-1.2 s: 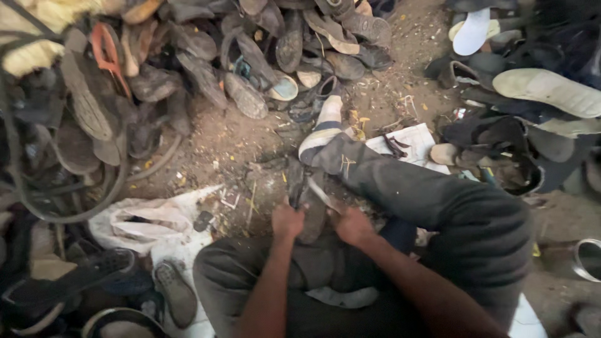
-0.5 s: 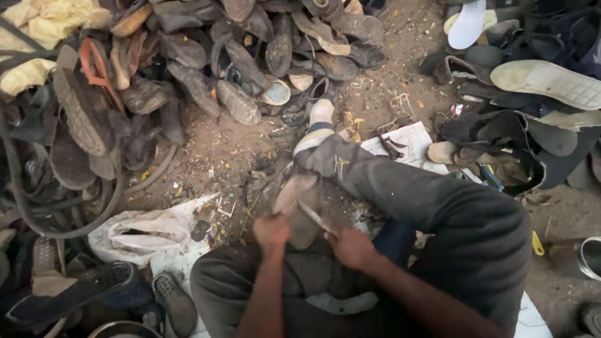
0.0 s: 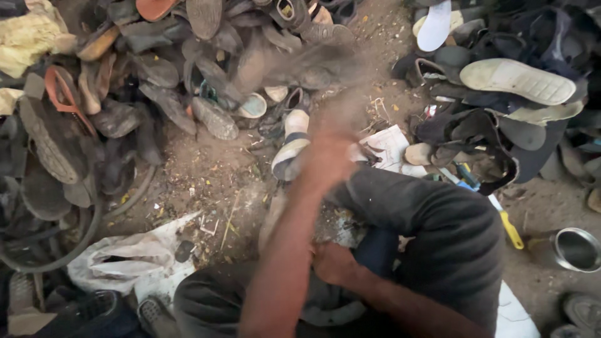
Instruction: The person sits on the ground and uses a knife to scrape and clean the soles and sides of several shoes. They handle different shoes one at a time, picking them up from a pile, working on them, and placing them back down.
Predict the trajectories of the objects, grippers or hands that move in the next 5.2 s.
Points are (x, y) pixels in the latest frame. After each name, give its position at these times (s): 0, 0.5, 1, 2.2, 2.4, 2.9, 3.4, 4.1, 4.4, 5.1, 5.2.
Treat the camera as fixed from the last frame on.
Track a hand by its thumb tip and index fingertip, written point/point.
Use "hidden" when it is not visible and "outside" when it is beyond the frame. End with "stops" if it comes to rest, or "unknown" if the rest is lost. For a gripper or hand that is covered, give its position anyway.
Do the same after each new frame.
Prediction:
knife: (301, 225) (297, 218) (308, 224) (306, 212) (304, 218) (306, 229) (291, 230) (289, 222) (289, 219) (296, 223) (297, 224)
dusty grey shoe: (215, 118) (215, 118) (215, 118) (257, 216) (270, 215) (256, 204) (257, 199) (264, 204) (261, 205) stops
brown-grey shoe sole: (273, 218) (279, 232) hidden hidden hidden hidden hidden hidden hidden hidden hidden
left hand: (349, 170)/(352, 148) (266, 229)/(259, 224) (210, 263)/(203, 253) (253, 228)/(258, 208) (268, 223)/(263, 204) (274, 219)/(268, 213) (268, 217)/(268, 209) (276, 215)/(272, 212) (269, 217)/(274, 209) (268, 217)/(267, 212) (269, 213)/(266, 209)
right hand: (310, 255)/(310, 255) (305, 236)/(303, 221) (316, 243)/(316, 227) (310, 230)/(308, 218) (310, 239)/(308, 223) (313, 251)/(314, 232) (302, 247)/(303, 230) (272, 224)/(277, 222) (303, 236)/(308, 235) (301, 241)/(304, 242) (304, 241)/(303, 231)

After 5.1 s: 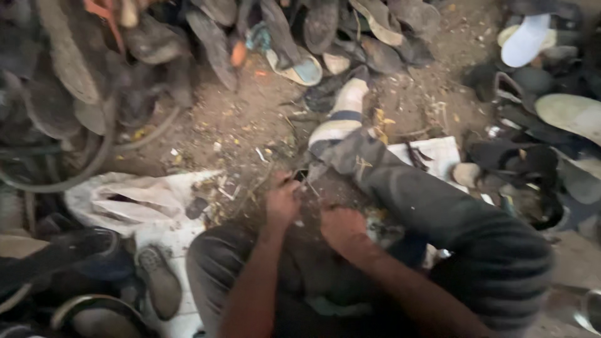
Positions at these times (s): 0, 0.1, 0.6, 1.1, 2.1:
knife: (329, 210) (329, 211) (321, 205) (317, 199) (329, 223)
dusty grey shoe: (305, 177) (310, 180) (309, 178) (308, 177) (327, 183)
left hand: (301, 195)/(302, 190) (305, 192)/(302, 187) (306, 189)/(300, 185) (304, 189)/(299, 185) (333, 200)/(326, 196)
right hand: (330, 230)/(332, 231) (333, 231)/(333, 219) (327, 214)/(328, 207) (326, 209)/(324, 215) (331, 245)/(327, 238)

